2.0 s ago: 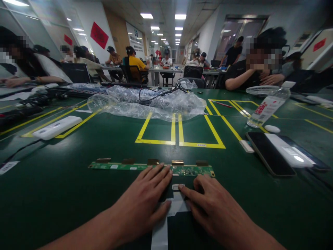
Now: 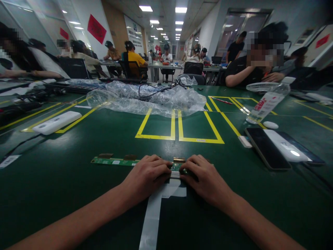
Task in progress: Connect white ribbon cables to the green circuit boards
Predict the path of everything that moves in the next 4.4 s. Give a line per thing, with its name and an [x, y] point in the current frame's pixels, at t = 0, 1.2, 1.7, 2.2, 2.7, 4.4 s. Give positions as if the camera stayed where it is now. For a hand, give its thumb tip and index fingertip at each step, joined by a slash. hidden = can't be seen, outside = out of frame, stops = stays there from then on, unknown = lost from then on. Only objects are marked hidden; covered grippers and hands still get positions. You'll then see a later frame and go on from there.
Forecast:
white ribbon cable: [156, 197] [153, 202] [153, 210] [154, 198] [153, 198] hidden
left hand: [167, 175]/[172, 175] [163, 186]/[176, 175] [165, 191]/[176, 176] [165, 175]/[172, 172] [166, 174]/[169, 174] unknown
right hand: [184, 175]/[182, 171] [188, 173]/[180, 170] [184, 176]/[179, 170] [184, 176]/[179, 170] [183, 175]/[180, 171] [194, 171]/[186, 169]

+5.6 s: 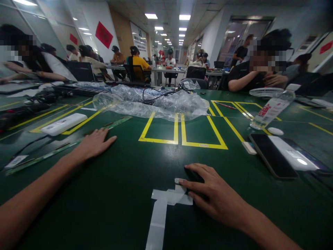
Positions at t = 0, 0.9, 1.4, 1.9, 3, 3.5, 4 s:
long green circuit board: [78, 142] [157, 169] [157, 169] [158, 169] [157, 169] [127, 156] [67, 146]
white ribbon cable: [161, 205] [160, 207] [160, 207] [160, 207] [160, 206] [152, 170] [99, 137]
left hand: [117, 136]/[108, 131] [169, 184]/[175, 179] [171, 181]/[173, 179] [171, 181]/[174, 178] [173, 181]/[175, 179] [152, 161]/[153, 147] [98, 131]/[89, 131]
right hand: [194, 194]/[179, 180] [191, 194]/[177, 180] [191, 193]/[177, 180] [191, 188]/[177, 179] [188, 181]/[181, 174] [198, 176]/[190, 169] [198, 179]/[190, 173]

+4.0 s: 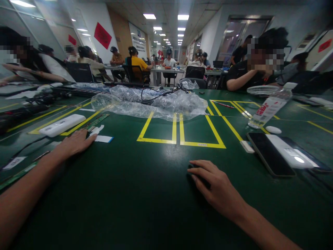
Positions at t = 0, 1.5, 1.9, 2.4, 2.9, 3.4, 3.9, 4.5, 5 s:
long green circuit board: [65, 147] [61, 146] [145, 158] [154, 169] [153, 170] [153, 170] [153, 170] [68, 150] [61, 148]
white ribbon cable: [98, 138] [165, 204] [159, 205] [158, 209] [157, 207] [156, 206] [160, 208] [106, 139] [104, 139]
left hand: [96, 131]/[87, 132] [104, 131]/[91, 128] [159, 184]/[168, 161] [168, 185]/[175, 178] [170, 182]/[174, 179] [170, 181]/[173, 181] [170, 190]/[179, 176] [105, 135]/[99, 136] [102, 134]/[88, 130]
right hand: [196, 177]/[187, 172] [191, 193]/[176, 176] [186, 199]/[173, 186] [188, 184]/[178, 173] [186, 183]/[180, 178] [185, 181]/[180, 177] [185, 178]/[179, 174] [195, 179]/[186, 174] [194, 180]/[185, 176]

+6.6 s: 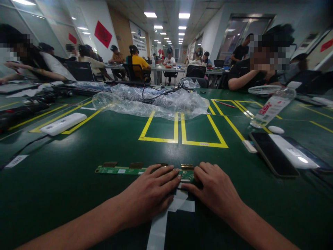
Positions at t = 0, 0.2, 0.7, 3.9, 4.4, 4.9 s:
long green circuit board: [157, 173] [157, 172] [158, 174] [165, 176] [137, 165] hidden
white ribbon cable: [162, 215] [161, 212] [161, 211] [167, 214] [156, 195] hidden
left hand: [174, 197]/[185, 179] [173, 188]/[183, 180] [176, 185]/[179, 180] [145, 158]/[156, 150] [162, 180]/[162, 158] unknown
right hand: [184, 184]/[195, 180] [189, 180]/[195, 181] [193, 188]/[195, 181] [222, 158]/[217, 161] [222, 160]/[218, 167] [214, 167]/[208, 170]

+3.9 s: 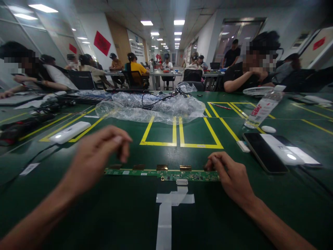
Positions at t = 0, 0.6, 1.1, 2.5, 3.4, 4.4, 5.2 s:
long green circuit board: [161, 174] [140, 167] hidden [62, 157] [157, 169] [160, 170] [161, 169]
white ribbon cable: [165, 208] [157, 194] hidden [167, 208] [171, 212] [167, 202] [166, 202]
left hand: [146, 161]/[155, 154] [162, 181]/[162, 161] unknown
right hand: [213, 159]/[209, 161] [213, 160]/[210, 167] [207, 167]/[202, 170] [195, 188]/[184, 183] [194, 182]/[184, 170] [191, 181]/[185, 176] [190, 178]/[185, 174]

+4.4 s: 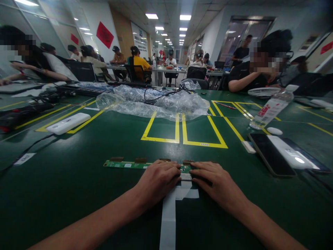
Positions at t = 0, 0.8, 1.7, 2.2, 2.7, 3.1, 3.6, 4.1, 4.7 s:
right hand: [195, 179]/[189, 174] [194, 177]/[189, 172] [195, 176]/[188, 170] [195, 175]/[190, 168] [195, 186]/[183, 177] [195, 192]/[182, 182] [195, 190]/[182, 179] [193, 178]/[187, 173] [194, 177]/[187, 172]

